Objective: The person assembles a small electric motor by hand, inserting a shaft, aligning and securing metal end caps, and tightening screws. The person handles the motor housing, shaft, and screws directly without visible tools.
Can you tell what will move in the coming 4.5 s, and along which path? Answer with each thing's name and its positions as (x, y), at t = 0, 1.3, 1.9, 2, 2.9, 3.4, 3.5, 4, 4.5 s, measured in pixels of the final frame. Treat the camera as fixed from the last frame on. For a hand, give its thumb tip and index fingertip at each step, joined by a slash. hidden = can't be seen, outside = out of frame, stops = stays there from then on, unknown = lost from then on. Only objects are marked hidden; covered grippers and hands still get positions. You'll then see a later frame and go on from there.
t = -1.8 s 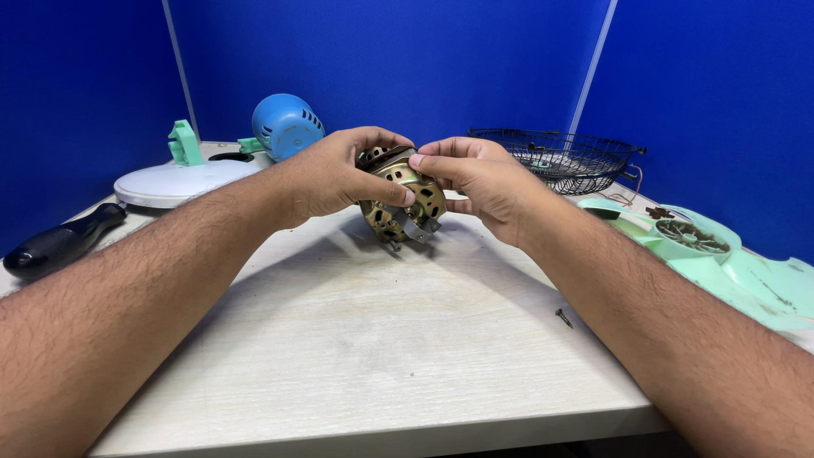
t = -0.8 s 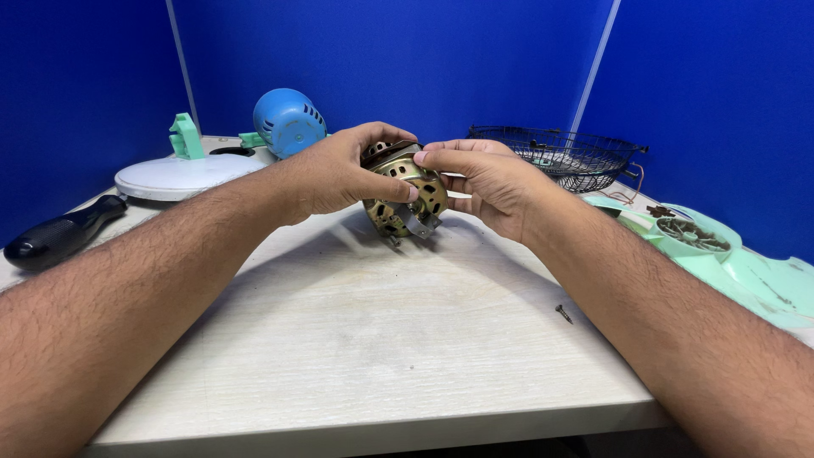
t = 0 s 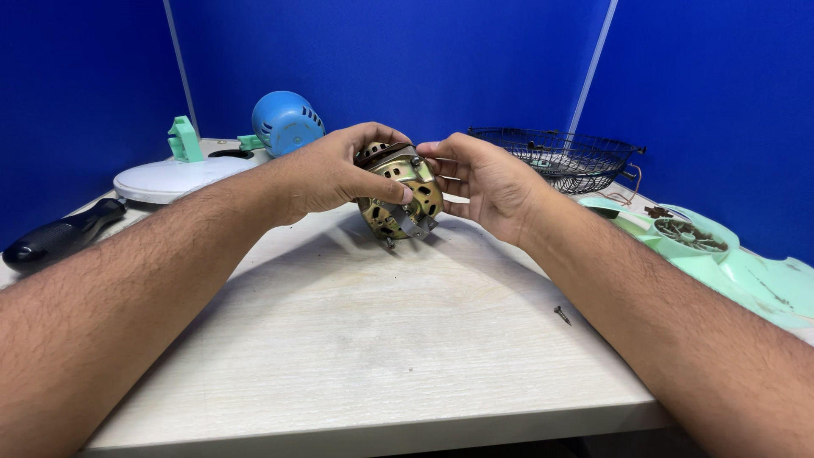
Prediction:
brass-colored electric fan motor: (398, 191) (400, 189) (403, 149) (401, 151) (393, 163) (394, 165) (388, 163) (372, 158) (368, 161)
silver motor bolt: (389, 243) (389, 243) (389, 243) (389, 243) (389, 243) (389, 243) (389, 243) (389, 243) (387, 216)
left hand: (412, 198)/(407, 150) (389, 147)/(368, 226) (397, 173)/(361, 163) (397, 174)/(360, 162) (402, 203)/(388, 184) (398, 211)/(364, 165) (399, 209)/(365, 166) (399, 202)/(361, 191) (390, 206)/(357, 182)
right hand: (429, 146)/(420, 156) (404, 169)/(408, 183) (405, 185)/(441, 123) (405, 186)/(438, 122) (401, 203)/(421, 146) (409, 199)/(417, 155) (411, 196)/(415, 154) (413, 200)/(429, 182) (389, 251)/(386, 250)

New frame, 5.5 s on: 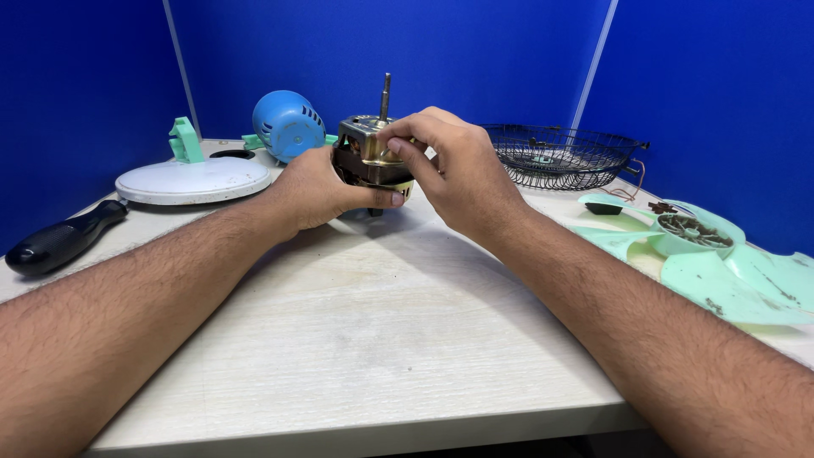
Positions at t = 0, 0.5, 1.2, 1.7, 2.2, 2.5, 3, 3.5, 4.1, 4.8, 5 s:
brass-colored electric fan motor: (373, 158) (370, 158) (370, 160) (370, 159) (374, 158) (375, 161) (371, 161) (386, 166) (387, 171) (385, 163) (382, 162)
silver motor bolt: (383, 149) (379, 153) (378, 167) (378, 145) (376, 170) (377, 173) (366, 169) (388, 143) (391, 147) (380, 139) (374, 136)
left hand: (401, 206)/(371, 181) (400, 205)/(376, 182) (401, 209)/(380, 186) (399, 210)/(377, 186) (395, 202)/(376, 182) (388, 216)/(372, 175) (379, 214)/(336, 123) (392, 199)/(343, 142) (380, 158)/(387, 135) (374, 148)/(380, 131) (369, 144)/(373, 129)
right hand: (395, 150)/(387, 148) (393, 155)/(388, 152) (374, 155)/(380, 152) (390, 148)/(389, 141) (394, 194)/(381, 162) (395, 197)/(383, 167) (382, 195)/(370, 164) (404, 161)/(398, 139) (408, 159)/(396, 141) (500, 150)/(496, 141) (541, 186)/(521, 174)

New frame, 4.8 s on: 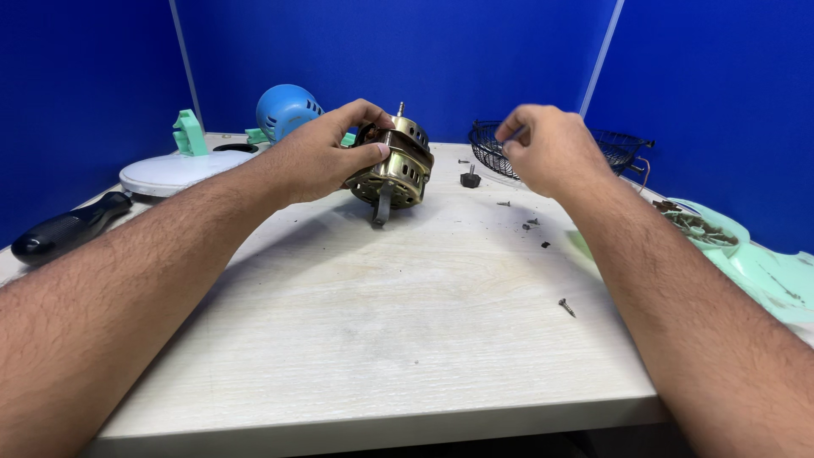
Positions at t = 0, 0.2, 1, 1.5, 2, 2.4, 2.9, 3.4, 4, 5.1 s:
brass-colored electric fan motor: (392, 163) (389, 162) (379, 171) (402, 181) stops
small metal nut: hidden hidden (418, 167) (399, 149) hidden hidden hidden hidden hidden (405, 155)
left hand: (382, 148)/(388, 130) (376, 144)/(380, 129) (354, 148)/(360, 136) (385, 158)/(389, 140) (387, 161)/(391, 141) stops
right hand: (508, 152)/(503, 142) (548, 189)/(528, 176) (422, 175)/(421, 167) (404, 153)/(413, 139) (398, 156)/(405, 142) (401, 153)/(418, 138) (406, 155)/(417, 151) (404, 156)/(415, 159) (410, 150)/(417, 152) (415, 146)/(418, 154)

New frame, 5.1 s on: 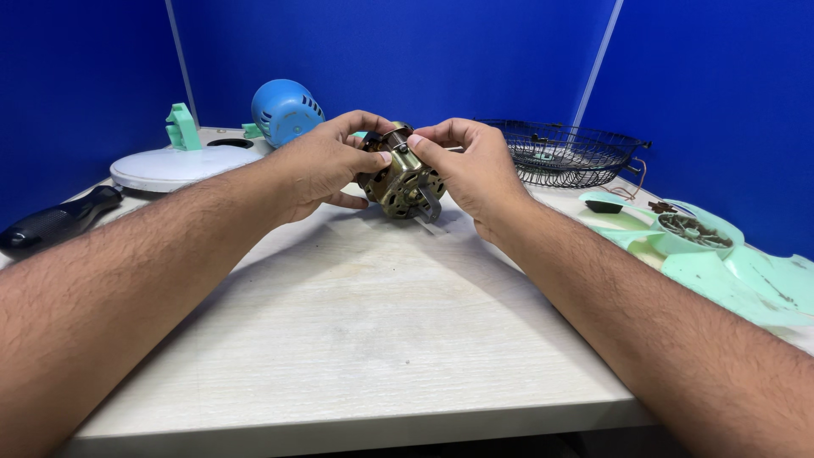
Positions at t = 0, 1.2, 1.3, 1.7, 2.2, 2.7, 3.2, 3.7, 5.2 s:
right hand: (413, 139)/(416, 146) (401, 144)/(418, 147) (403, 145)/(417, 144) (412, 159)/(412, 149) (414, 162)/(415, 155) (415, 161)/(411, 148) (409, 144)/(429, 134) (404, 147)/(407, 142) (408, 152)/(408, 141)

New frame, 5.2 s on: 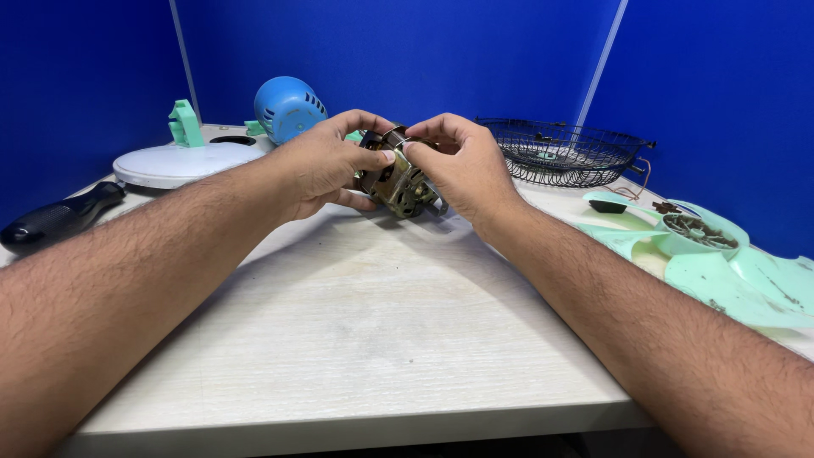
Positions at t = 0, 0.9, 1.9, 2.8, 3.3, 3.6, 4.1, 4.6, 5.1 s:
left hand: (393, 154)/(393, 134) (390, 146)/(387, 141) (391, 141)/(384, 145) (388, 142)/(384, 146) (390, 144)/(384, 147) stops
right hand: (409, 150)/(408, 139) (417, 147)/(421, 144) (408, 149)/(418, 145) (404, 146)/(418, 152) (407, 149)/(419, 152) (407, 148)/(419, 152) (406, 149)/(418, 147) (408, 158)/(418, 154) (403, 156)/(418, 154)

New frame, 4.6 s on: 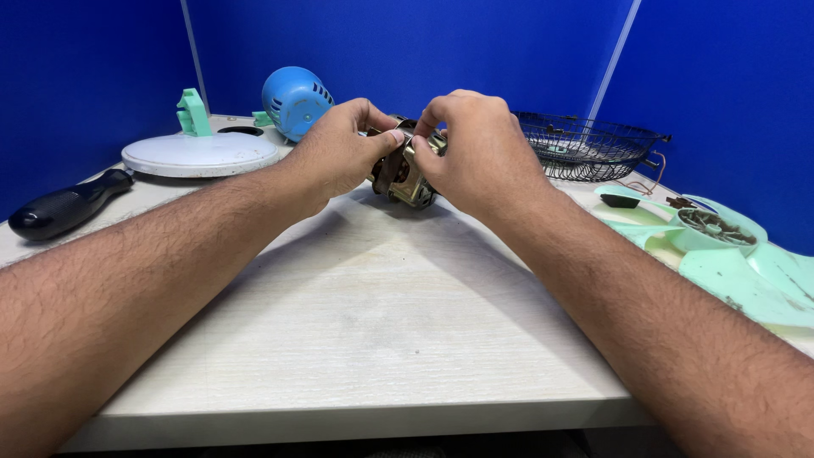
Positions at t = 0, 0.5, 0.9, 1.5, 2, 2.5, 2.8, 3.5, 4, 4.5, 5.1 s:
left hand: (400, 134)/(394, 135) (396, 134)/(392, 140) (394, 134)/(392, 140) (396, 122)/(392, 125) (396, 118)/(390, 124) (397, 119)/(391, 125) (396, 122)/(394, 126) (397, 122)/(393, 126) (400, 125)/(394, 129) (397, 119)/(397, 122) (403, 123)/(392, 127)
right hand: (419, 145)/(430, 141) (414, 142)/(429, 141) (413, 142)/(430, 142) (420, 137)/(429, 133) (425, 124)/(430, 127) (423, 128)/(430, 131) (418, 128)/(429, 133) (422, 129)/(426, 128) (428, 129)/(435, 132) (424, 112)/(442, 102) (391, 164)/(426, 130)

